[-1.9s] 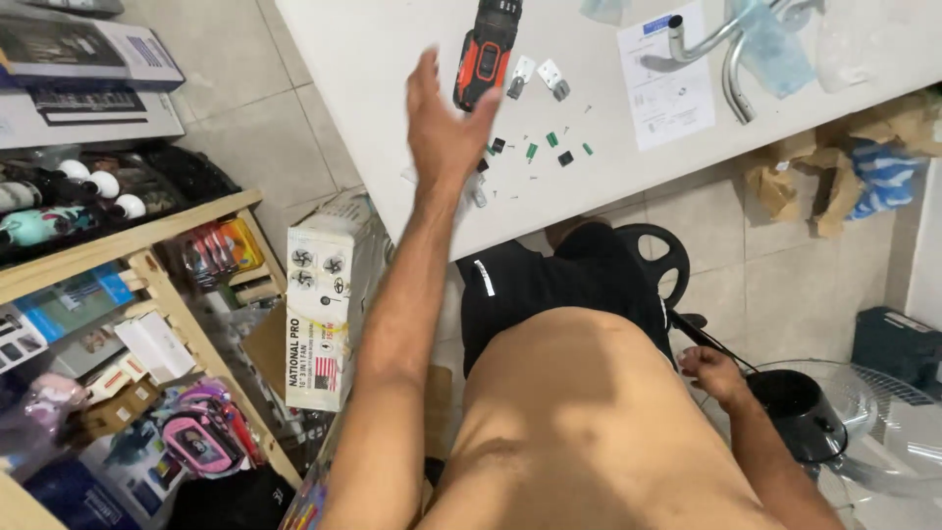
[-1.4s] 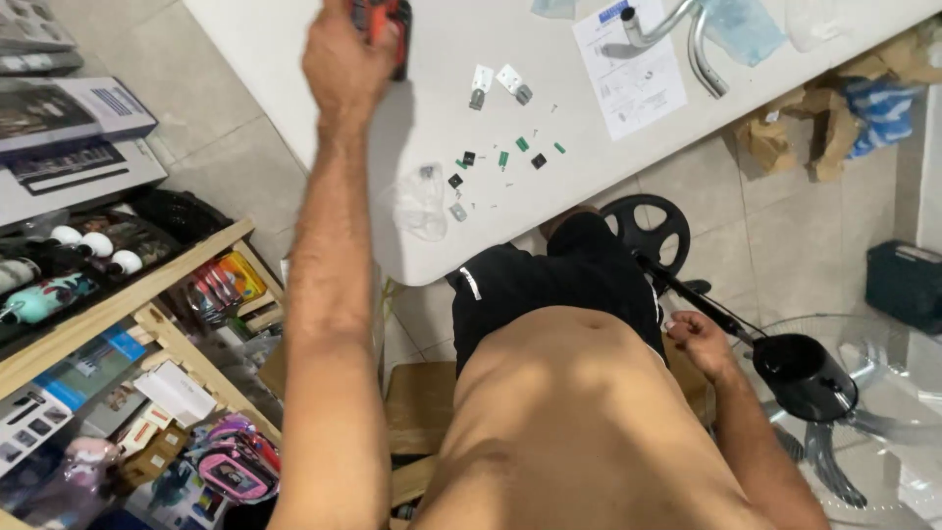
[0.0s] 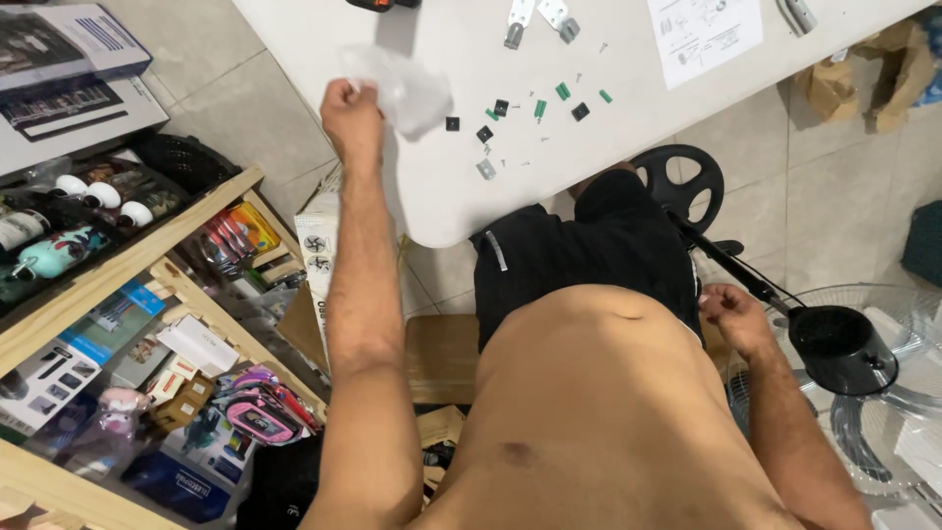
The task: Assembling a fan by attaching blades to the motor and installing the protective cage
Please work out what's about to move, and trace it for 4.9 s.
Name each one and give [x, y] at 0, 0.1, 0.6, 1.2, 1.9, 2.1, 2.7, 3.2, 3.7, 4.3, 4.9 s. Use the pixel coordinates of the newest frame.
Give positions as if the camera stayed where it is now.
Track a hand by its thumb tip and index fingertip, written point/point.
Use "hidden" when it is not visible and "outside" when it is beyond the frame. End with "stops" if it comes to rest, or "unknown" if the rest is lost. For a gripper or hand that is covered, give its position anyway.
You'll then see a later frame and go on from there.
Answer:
small clear plastic bag: [403, 91] [396, 62] [422, 47] stops
left hand: [367, 86]/[365, 87] [364, 71]/[352, 65] [462, 171]/[459, 164] [524, 165]/[522, 155] [545, 139]/[540, 142] [544, 139]/[539, 141] [541, 144]/[539, 140] [535, 147]/[533, 147] [533, 145]/[531, 143] [535, 141]/[528, 146] [543, 142]/[532, 144]
right hand: [700, 297]/[704, 289] [700, 293]/[706, 284] [691, 299]/[695, 291] [694, 296]/[699, 286] [691, 303]/[695, 295] [694, 301]/[696, 294] [688, 302]/[692, 291] [683, 301]/[684, 293] stops

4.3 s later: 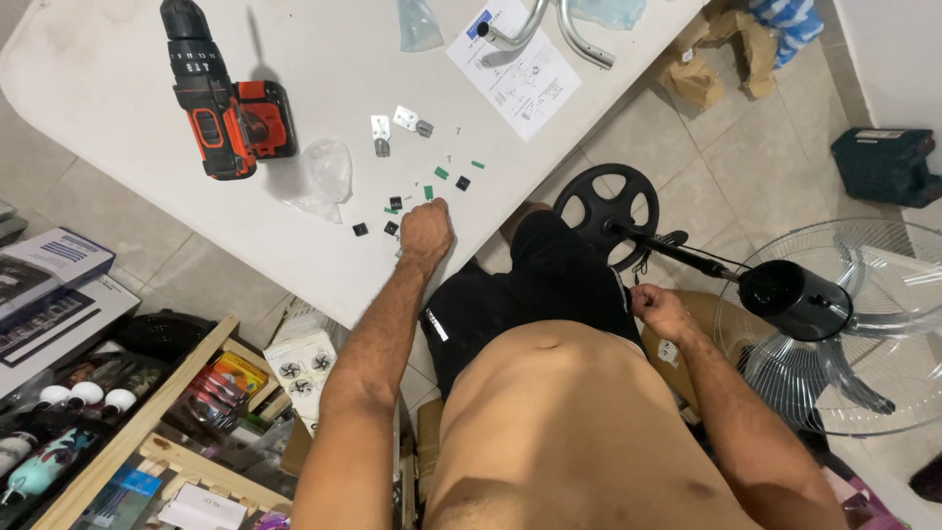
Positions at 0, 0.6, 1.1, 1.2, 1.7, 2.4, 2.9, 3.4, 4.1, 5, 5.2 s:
small silver screw: hidden hidden hidden hidden hidden hidden [442, 217] [432, 215] [423, 212] [406, 248] [401, 257]
left hand: [443, 217]/[439, 222] [449, 215]/[441, 219] [449, 215]/[443, 223] [449, 215]/[443, 223] [448, 215]/[444, 222] [441, 220]/[441, 225] [442, 215]/[439, 223] [431, 217]/[432, 216] [421, 211]/[426, 223] [406, 249]/[414, 264] [400, 260]/[406, 271]
right hand: [630, 302]/[628, 296] [629, 302]/[627, 297] [626, 305]/[624, 293] [626, 306]/[624, 293] [624, 303]/[625, 291] [622, 303]/[625, 291] [629, 303]/[626, 292] [626, 292]/[623, 283] [614, 301]/[613, 296] [580, 239]/[579, 221] [575, 250]/[574, 230]

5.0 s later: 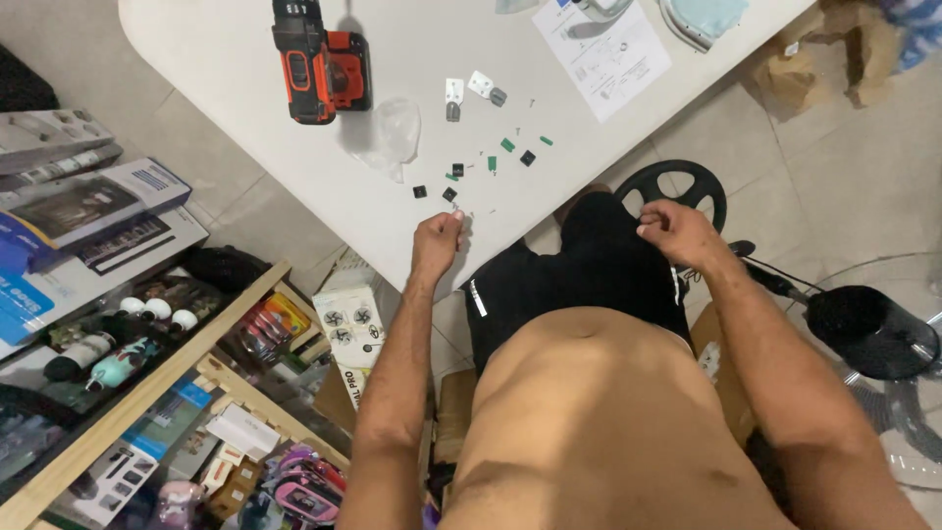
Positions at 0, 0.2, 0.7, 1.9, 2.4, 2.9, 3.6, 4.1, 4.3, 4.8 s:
small silver screw: [461, 216] [455, 225] hidden hidden hidden hidden [509, 243] [492, 256] [483, 258] [463, 239]
left hand: [461, 218]/[466, 233] [453, 227]/[458, 239] [451, 229]/[451, 226] [668, 106]/[668, 100] [695, 108]/[688, 112] [628, 167]/[633, 187] [506, 246]/[510, 239] [494, 257]/[492, 254] [476, 259]/[485, 255] [462, 242]/[461, 237]
right hand: [641, 232]/[642, 214] [634, 243]/[636, 222] [640, 245]/[642, 227] [832, 80]/[822, 74] [837, 53]/[824, 41] [837, 21]/[821, 5] [699, 160]/[692, 145] [671, 157]/[671, 137] [668, 168]/[667, 151] [673, 183]/[672, 167]

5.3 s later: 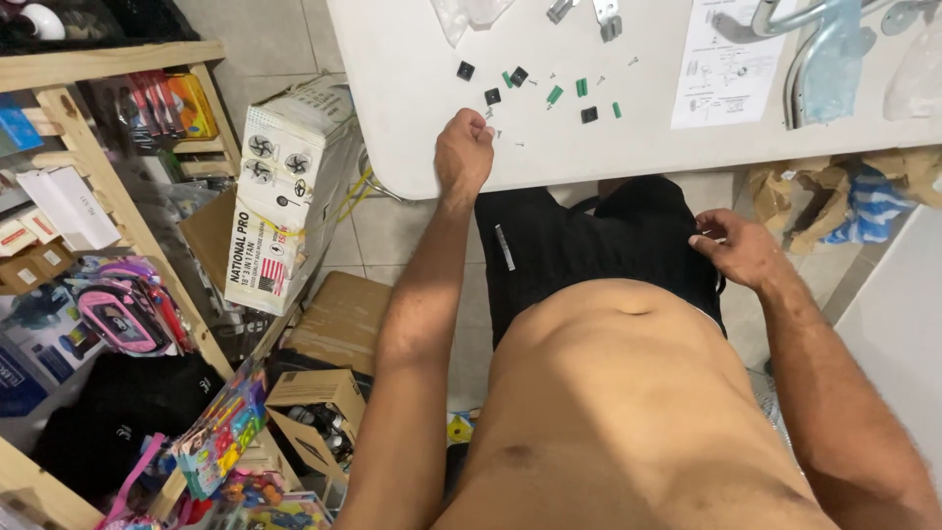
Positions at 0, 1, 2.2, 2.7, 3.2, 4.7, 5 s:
left hand: [485, 131]/[485, 128] [495, 123]/[494, 99] [446, 103]/[446, 91] [480, 119]/[485, 108] [480, 117]/[484, 106] [497, 106]/[483, 98] [494, 94]/[483, 96]

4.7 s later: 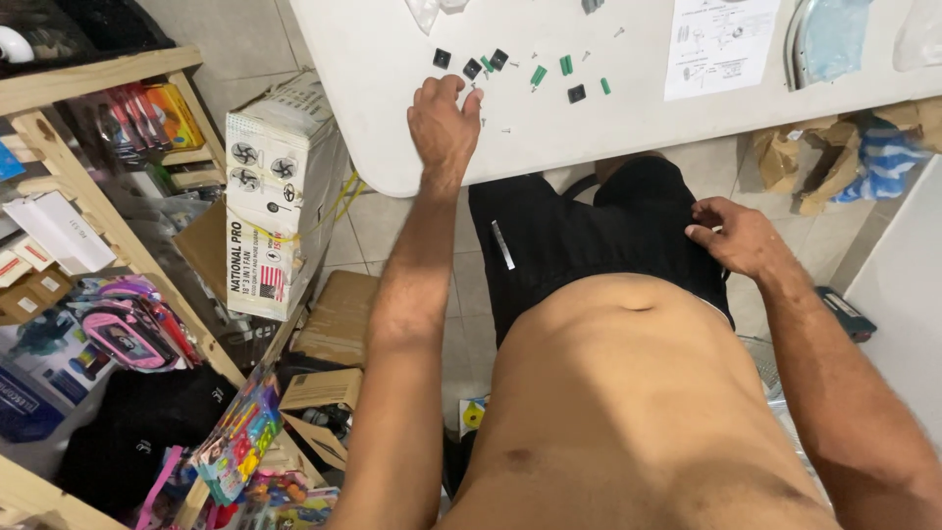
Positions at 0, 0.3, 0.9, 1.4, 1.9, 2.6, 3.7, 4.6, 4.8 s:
small silver screw: hidden hidden hidden hidden outside hidden [622, 498] [683, 487] [689, 483]
left hand: [478, 93]/[463, 86] [475, 81]/[464, 84] [465, 82]/[458, 84] [512, 69]/[520, 61] outside [650, 358]/[693, 328] [619, 488]/[639, 466] [784, 502]/[801, 500] [770, 474]/[786, 451]
right hand: [692, 230]/[694, 212] [691, 231]/[694, 213] [685, 227]/[690, 208] [693, 205]/[695, 184] [753, 175]/[754, 155] [694, 388]/[706, 375] [629, 511]/[627, 510] [678, 487]/[684, 490] [686, 485]/[687, 484]

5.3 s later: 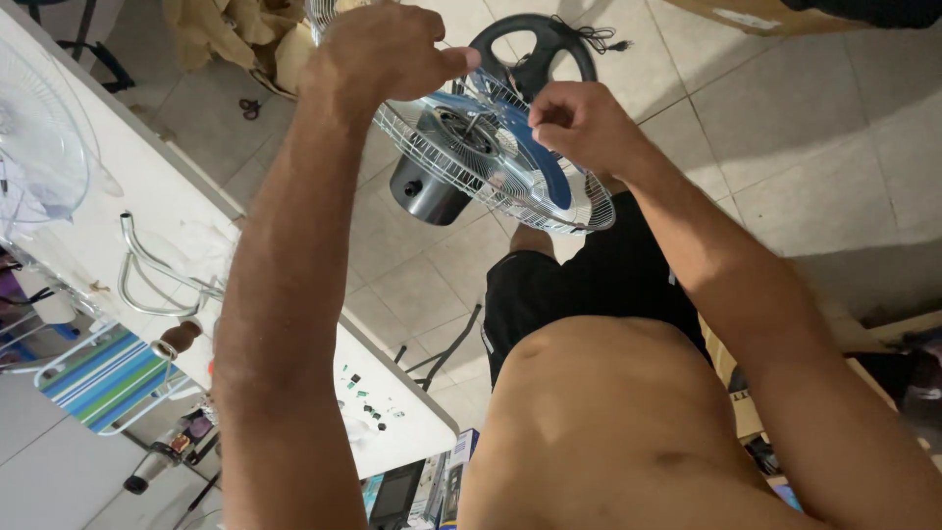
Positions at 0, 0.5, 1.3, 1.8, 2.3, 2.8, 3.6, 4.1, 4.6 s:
small silver screw: [531, 128] [505, 129] [552, 141] [531, 137] [526, 108] [490, 121] [529, 101] hidden hidden
translucent blue fan blades: [483, 109] [483, 119] [487, 114] [486, 111] [482, 108] [464, 111] [487, 107] [476, 112] [477, 104]
left hand: [474, 48]/[434, 45] [495, 84]/[473, 51] [420, 100]/[420, 86] [388, 76]/[390, 86] [369, 67]/[382, 68] [398, 95]/[397, 86] [418, 101]/[438, 53] [446, 123]/[440, 95] [469, 103]/[445, 88]
right hand: [538, 129]/[534, 130] [504, 134]/[506, 125] [552, 135]/[555, 129] [528, 135]/[532, 132] [528, 106]/[530, 104] [490, 123]/[492, 119] [531, 108]/[546, 113] [489, 135]/[480, 98] [496, 118]/[479, 95]

